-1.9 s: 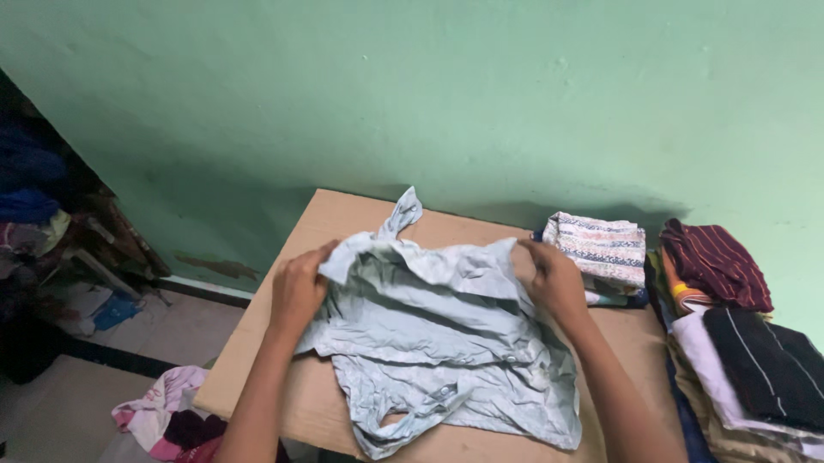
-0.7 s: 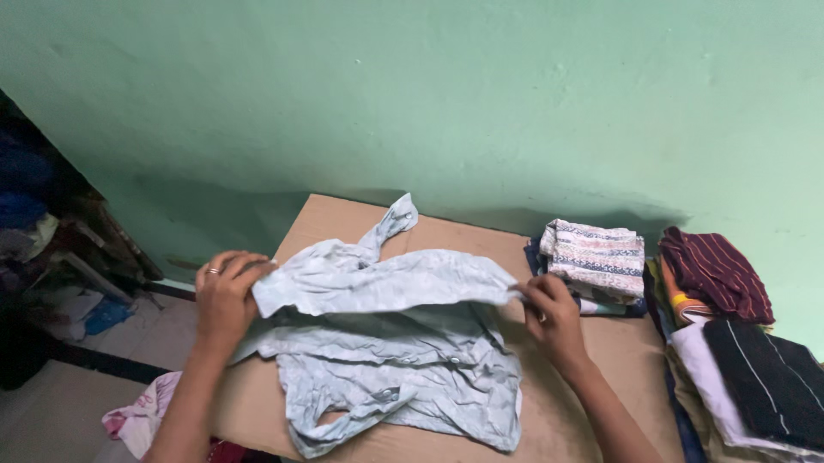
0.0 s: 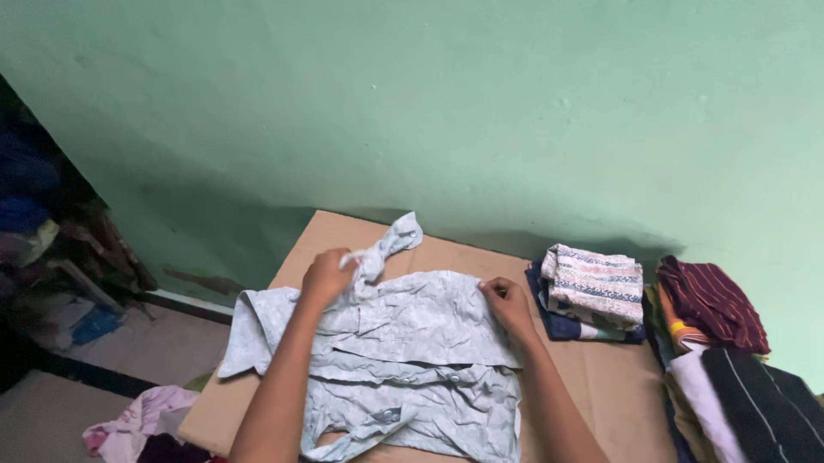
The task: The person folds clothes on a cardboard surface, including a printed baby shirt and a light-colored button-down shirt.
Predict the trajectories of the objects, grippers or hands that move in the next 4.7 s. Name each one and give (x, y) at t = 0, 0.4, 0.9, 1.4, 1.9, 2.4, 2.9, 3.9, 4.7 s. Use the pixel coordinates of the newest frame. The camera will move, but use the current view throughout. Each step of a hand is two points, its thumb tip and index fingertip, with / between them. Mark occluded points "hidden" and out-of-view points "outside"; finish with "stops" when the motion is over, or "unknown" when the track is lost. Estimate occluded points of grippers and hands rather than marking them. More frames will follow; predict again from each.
light blue button-down shirt: (399, 360) (400, 356) (391, 357) (387, 352) (401, 352) (399, 352) (402, 356) (409, 354) (415, 354)
left hand: (357, 266)/(346, 258) (321, 235)/(314, 229) (346, 290)/(351, 264) (328, 281)/(334, 268) (283, 316)/(308, 297) (267, 283)/(287, 279) (352, 310)/(359, 277) (376, 306)/(374, 277) (373, 313)/(372, 274)
right hand: (482, 285)/(485, 291) (507, 284)/(503, 286) (515, 294)/(509, 296) (503, 305)/(513, 276) (512, 328)/(533, 281) (513, 347)/(511, 327) (512, 317)/(512, 311) (492, 306)/(506, 311) (521, 313)/(526, 282)

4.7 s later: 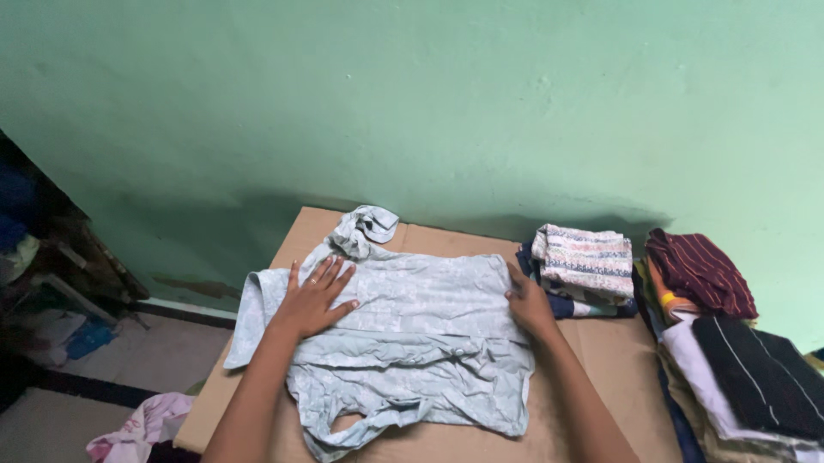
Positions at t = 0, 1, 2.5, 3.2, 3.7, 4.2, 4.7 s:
left hand: (357, 301)/(354, 262) (364, 303)/(350, 257) (375, 272)/(372, 252) (363, 280)/(364, 256) (358, 296)/(357, 265) (353, 296)/(350, 267) (274, 363)/(282, 340)
right hand: (506, 291)/(509, 261) (464, 277)/(476, 252) (370, 274)/(378, 245) (456, 270)/(468, 244) (382, 292)/(396, 261) (457, 278)/(468, 253) (467, 365)/(466, 342)

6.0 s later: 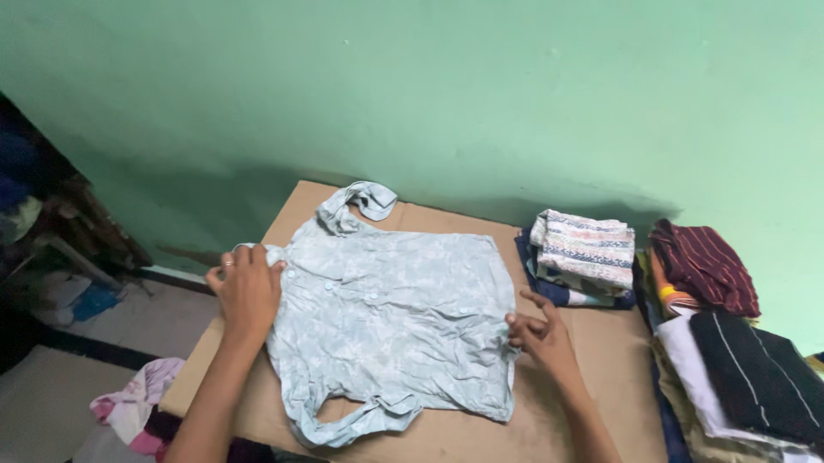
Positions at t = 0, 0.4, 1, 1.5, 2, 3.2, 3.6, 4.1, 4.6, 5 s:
light blue button-down shirt: (389, 313) (392, 310) (398, 311) (388, 291) stops
left hand: (285, 267)/(267, 257) (288, 264)/(270, 258) (304, 265)/(282, 242) (336, 352)/(327, 284) (333, 365)/(319, 280) (362, 343)/(355, 283) (350, 350)/(342, 302) (333, 321)/(339, 278) (328, 324)/(322, 278) (329, 325)/(325, 277)
right hand: (512, 320)/(524, 295) (496, 348)/(503, 311) (503, 361)/(517, 309) (333, 349)/(337, 312) (380, 354)/(387, 315) (386, 344)/(396, 303) (491, 332)/(501, 300) (352, 328)/(362, 286) (404, 335)/(404, 296) (464, 329)/(466, 294)

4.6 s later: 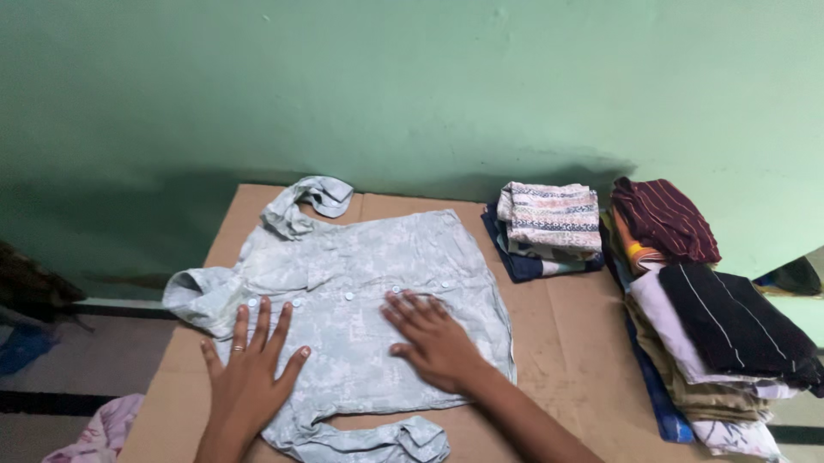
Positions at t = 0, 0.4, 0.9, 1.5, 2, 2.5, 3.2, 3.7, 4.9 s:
light blue button-down shirt: (358, 304) (358, 304) (358, 304) (358, 304) (358, 304) (358, 304) (358, 304) (358, 304) (375, 314)
left hand: (306, 353)/(290, 303) (307, 353)/(293, 303) (347, 333)/(340, 292) (350, 336)/(343, 293) (351, 339)/(343, 297) (343, 338)/(331, 295) (335, 334)/(326, 295) (215, 385)/(241, 335) (246, 333)/(254, 314)
right hand: (391, 348)/(384, 306) (452, 326)/(447, 289) (350, 339)/(350, 296) (454, 331)/(451, 286) (460, 304)/(489, 263) (387, 347)/(383, 303) (463, 327)/(464, 284) (534, 305)/(517, 287) (493, 295)/(484, 283)

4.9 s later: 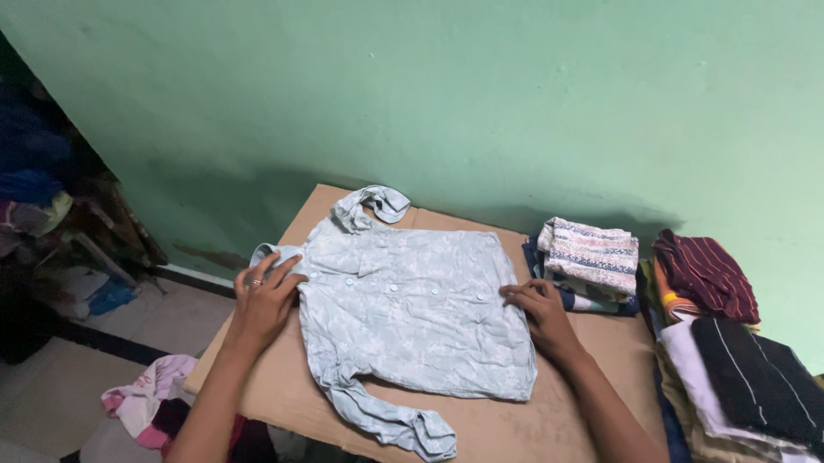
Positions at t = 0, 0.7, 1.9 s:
light blue button-down shirt: (404, 302) (419, 304) (415, 272)
left hand: (294, 294)/(304, 280) (239, 220)/(248, 200) (319, 322)/(314, 286)
right hand: (514, 315)/(508, 301) (622, 296)/(617, 267) (475, 303)/(452, 265)

